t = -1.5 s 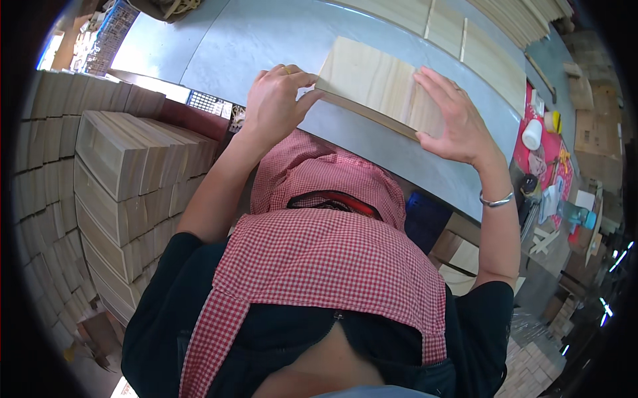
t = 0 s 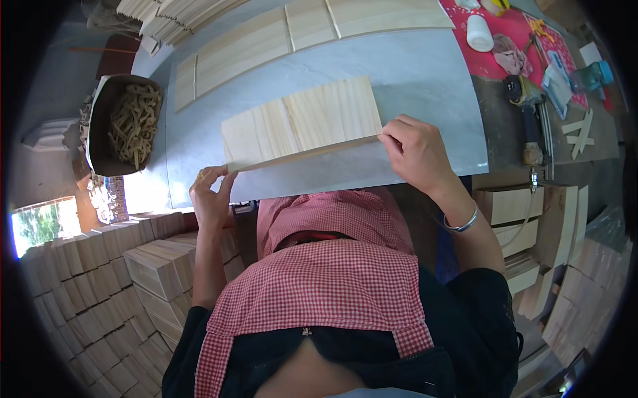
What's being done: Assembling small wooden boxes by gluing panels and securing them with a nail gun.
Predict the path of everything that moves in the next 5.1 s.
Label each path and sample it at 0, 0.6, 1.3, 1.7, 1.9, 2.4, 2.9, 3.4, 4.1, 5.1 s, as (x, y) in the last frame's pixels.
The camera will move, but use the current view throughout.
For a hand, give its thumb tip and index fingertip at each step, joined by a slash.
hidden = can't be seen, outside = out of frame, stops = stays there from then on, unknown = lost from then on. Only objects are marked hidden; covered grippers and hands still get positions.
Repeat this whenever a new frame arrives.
yellow pneumatic nail gun: (528, 117) (528, 117) (528, 117) (528, 117) (528, 117) (528, 117) (528, 117) (531, 109) (490, 118) (435, 102)
left hand: (232, 177)/(226, 172) (351, 148)/(337, 116) (357, 142)/(343, 118) (359, 132)/(342, 112) (360, 118)/(341, 102) (364, 115)/(347, 99) (365, 118)/(343, 102) (365, 117)/(349, 99) (370, 112)/(356, 86) unknown
right hand: (392, 136)/(390, 135) (367, 99)/(370, 88) (367, 101)/(370, 90) (500, 107)/(512, 94) (531, 130)/(539, 122) (404, 120)/(402, 113) (395, 120)/(394, 118) (527, 120)/(541, 108) (483, 139)/(492, 143) (422, 124)/(439, 136)

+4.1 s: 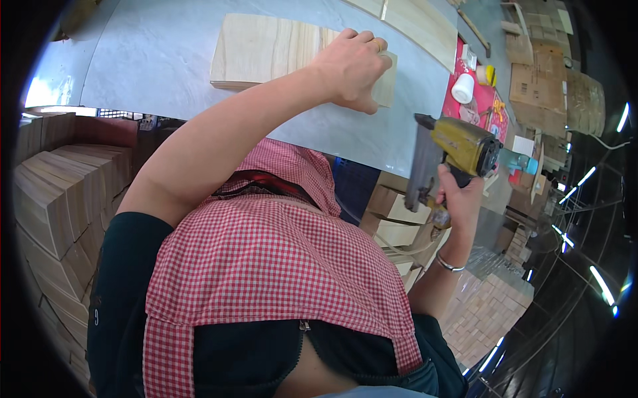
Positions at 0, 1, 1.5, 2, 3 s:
yellow pneumatic nail gun: (454, 154) (441, 129) (442, 117) (450, 94) (447, 108)
right hand: (444, 165)/(446, 169) (429, 139)/(429, 151) (431, 127)/(432, 141) (443, 103)/(443, 118) (435, 122)/(436, 134)

